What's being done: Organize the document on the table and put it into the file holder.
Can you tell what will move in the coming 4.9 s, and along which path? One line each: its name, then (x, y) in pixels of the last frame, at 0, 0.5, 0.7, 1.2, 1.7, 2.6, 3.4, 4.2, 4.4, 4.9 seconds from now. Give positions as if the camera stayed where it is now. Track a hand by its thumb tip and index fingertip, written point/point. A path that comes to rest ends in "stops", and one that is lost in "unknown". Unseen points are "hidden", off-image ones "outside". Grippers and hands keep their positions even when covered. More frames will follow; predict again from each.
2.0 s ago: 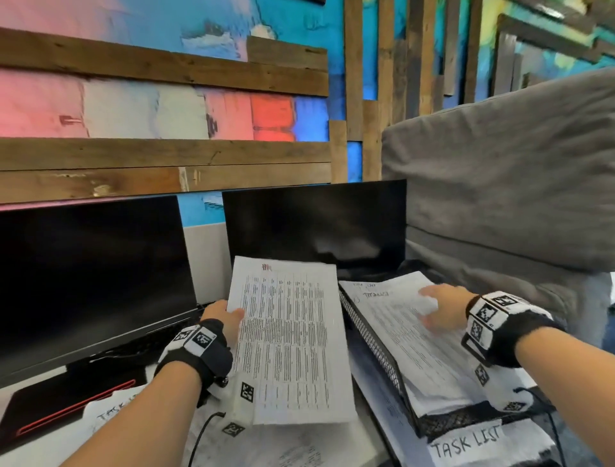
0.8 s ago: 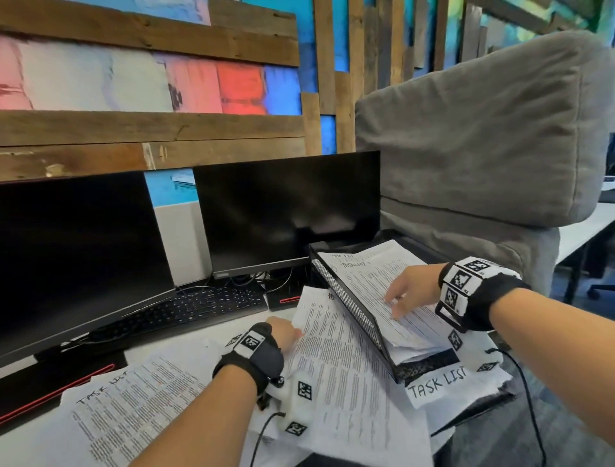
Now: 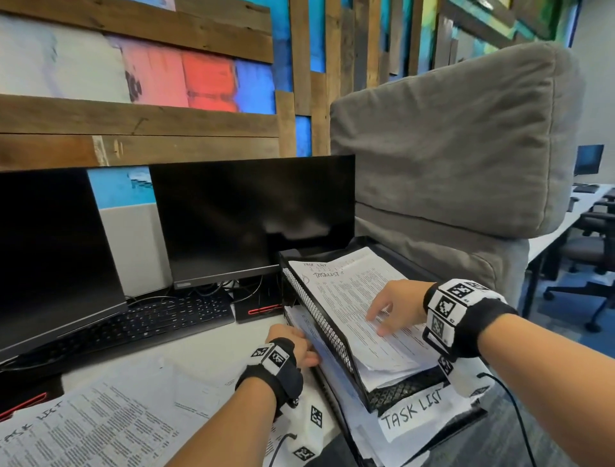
printed HR sheets: (351, 395) (314, 340) stops
printed Task List sheet: (96, 424) (96, 424) (96, 424) (96, 424) (74, 465) outside (71, 460) outside outside outside
printed Task List sheets: hidden hidden hidden hidden hidden hidden hidden (152, 446) (152, 446) (155, 424)
left hand: (309, 343)/(310, 338) (274, 342)/(275, 338) (223, 339)/(229, 342) (62, 416)/(57, 415) outside/(1, 456) outside/(13, 454) (26, 455)/(17, 439) outside outside outside
right hand: (376, 330)/(366, 315) (341, 284)/(337, 287) (293, 273)/(291, 283) (200, 351)/(199, 358) (153, 410)/(174, 380) (170, 425)/(176, 396) (174, 422)/(178, 394) (158, 453)/(193, 378) (161, 449)/(194, 379) (191, 374)/(189, 371)

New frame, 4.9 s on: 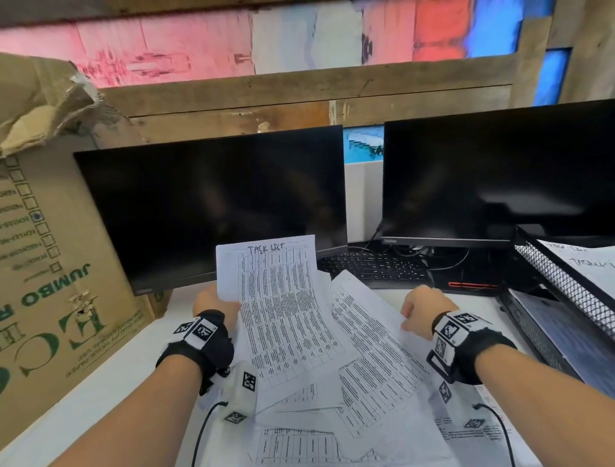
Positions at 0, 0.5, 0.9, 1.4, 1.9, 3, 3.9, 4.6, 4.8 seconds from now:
printed Task List sheet: (283, 316) (288, 318) (281, 317) (302, 274) (372, 252) (461, 241) outside outside outside
printed HR sheets: hidden hidden hidden hidden hidden hidden (517, 258) (545, 260) (503, 249)
printed Task List sheets: (377, 351) (365, 387) (365, 377) (396, 274) (427, 212) hidden hidden hidden hidden
left hand: (232, 304)/(234, 299) (239, 304)/(242, 295) (232, 307)/(232, 298) (254, 262)/(252, 251) (317, 253)/(310, 245) (371, 222)/(376, 232) (420, 216)/(427, 224) (420, 199)/(428, 209) (391, 196)/(402, 196)
right hand: (407, 323)/(404, 320) (371, 371)/(389, 338) (394, 340)/(387, 329) (412, 261)/(407, 254) (446, 268)/(443, 263) (510, 232)/(500, 229) outside (565, 263)/(583, 225) (538, 243)/(536, 224)

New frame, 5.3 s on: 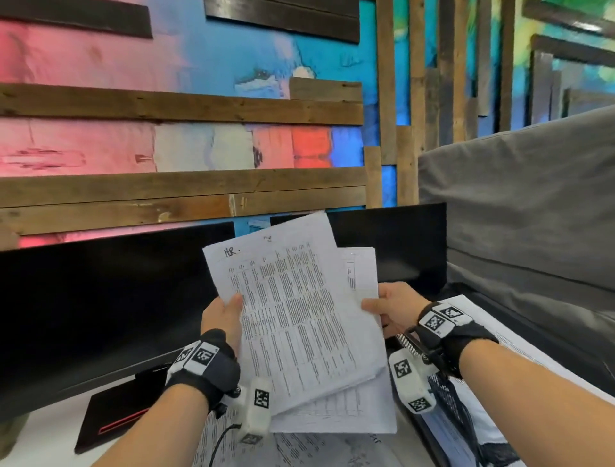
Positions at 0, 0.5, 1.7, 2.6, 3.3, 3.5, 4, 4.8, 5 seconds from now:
printed HR sheets: (293, 313) (338, 371) (391, 427) (447, 425) stops
printed Task List sheets: (351, 347) (420, 296) (460, 275) (453, 309) (430, 305) (431, 301) (440, 308) (385, 339) (385, 339)
left hand: (239, 296)/(246, 302) (278, 337)/(278, 344) (334, 368)/(337, 364) (367, 307)/(376, 318) (366, 304)/(370, 300) (372, 299)/(376, 278) (385, 297)/(385, 268) (410, 321)/(409, 321) (399, 317)/(401, 320)
right hand: (362, 302)/(357, 301) (461, 283)/(454, 283) (513, 278)/(508, 285) (507, 296)/(498, 294) (476, 286)/(472, 264) (476, 277)/(474, 248) (464, 300)/(474, 253) (488, 352)/(473, 341) (473, 333)/(460, 327)

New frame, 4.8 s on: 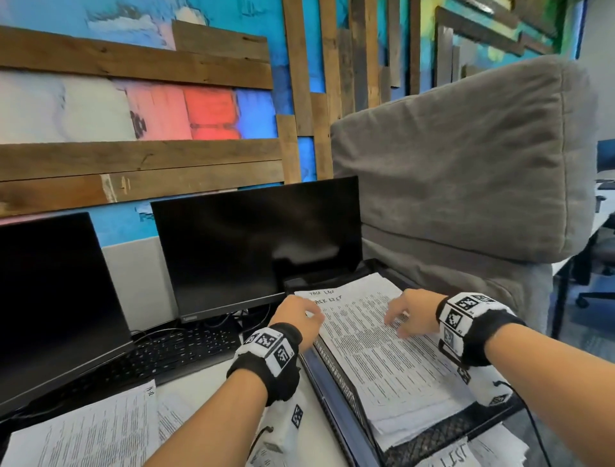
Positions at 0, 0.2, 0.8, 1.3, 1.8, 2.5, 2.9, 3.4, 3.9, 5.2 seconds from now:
printed sheet with H.R. in the corner: (91, 431) (91, 431) (91, 431) (91, 431) outside outside (95, 422) (110, 371) (64, 424) (111, 370)
printed Task List sheet: (173, 414) (173, 414) (173, 414) (173, 414) (173, 414) outside (190, 358) (187, 342) outside outside
printed HR sheets: hidden hidden hidden hidden hidden hidden outside outside outside (155, 407)
left hand: (320, 311)/(320, 311) (305, 310)/(309, 312) (131, 426)/(135, 424) outside outside outside outside (18, 439)/(30, 441) outside (3, 426)/(21, 429)
right hand: (396, 333)/(383, 322) (380, 317)/(369, 311) (214, 387)/(215, 388) outside/(187, 458) outside/(189, 460) outside/(205, 418) (240, 353)/(238, 355) (224, 356)/(220, 359) (160, 453)/(187, 449) (222, 376)/(222, 373)

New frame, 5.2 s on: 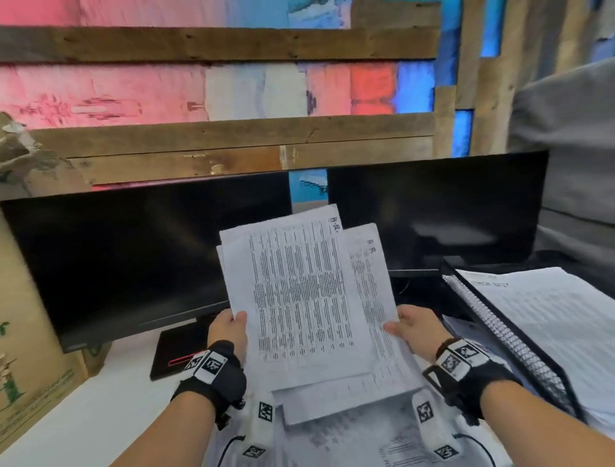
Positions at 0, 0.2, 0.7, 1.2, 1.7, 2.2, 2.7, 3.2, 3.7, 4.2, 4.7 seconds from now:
printed sheet with H.R. in the corner: (296, 297) (337, 291) (366, 288) (416, 256) (453, 263) (444, 331) (411, 348) (395, 357) (418, 369) (505, 407) (542, 422)
printed Task List sheet: (229, 279) (260, 264) (286, 254) (328, 223) (544, 278) (581, 250) (583, 257) (567, 251) (577, 247) (568, 256) (563, 276)
printed HR sheets: (370, 323) (408, 323) (436, 386) (469, 370) (495, 290) (512, 238) (506, 252) (488, 250) (494, 238) (484, 247) (482, 261)
left hand: (242, 312)/(248, 318) (277, 304)/(280, 305) (308, 296)/(312, 299) (352, 267)/(353, 268) (377, 265)/(370, 266) (377, 318)/(370, 323) (350, 338)/(336, 340) (335, 349)/(323, 349) (353, 344)/(351, 352) (433, 367)/(423, 363) (447, 279)/(467, 300)
right hand: (387, 325)/(386, 323) (402, 317)/(399, 318) (430, 309)/(419, 312) (471, 263)/(460, 272) (528, 270)/(526, 264) outside outside outside outside outside outside

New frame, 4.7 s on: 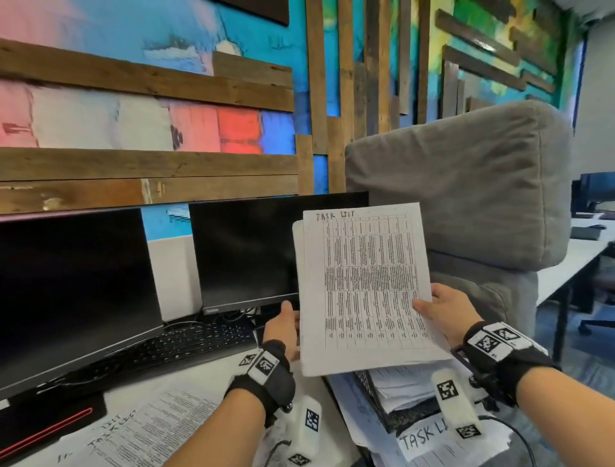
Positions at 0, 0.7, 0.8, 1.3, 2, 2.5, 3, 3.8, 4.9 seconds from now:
printed Task List sheet: (367, 287) (395, 272) (409, 268) (412, 267) (396, 286) (415, 313) (395, 340) stops
printed HR sheets: (302, 284) (306, 298) (305, 295) (294, 289) (290, 295) (289, 304) (267, 363) (319, 388) (361, 417)
left hand: (292, 302)/(310, 317) (282, 294)/(276, 307) (271, 294)/(264, 307) (248, 299)/(247, 316) (252, 301)/(251, 314) (233, 303)/(233, 318) (212, 349)/(206, 367) (286, 365)/(284, 376) (207, 368)/(213, 369)
right hand: (413, 303)/(411, 296) (446, 291)/(444, 290) (458, 291)/(455, 288) (468, 288)/(459, 288) (449, 293)/(443, 296) (452, 301)/(440, 297) (407, 344)/(407, 324) (403, 349)/(403, 340) (303, 317)/(301, 323)

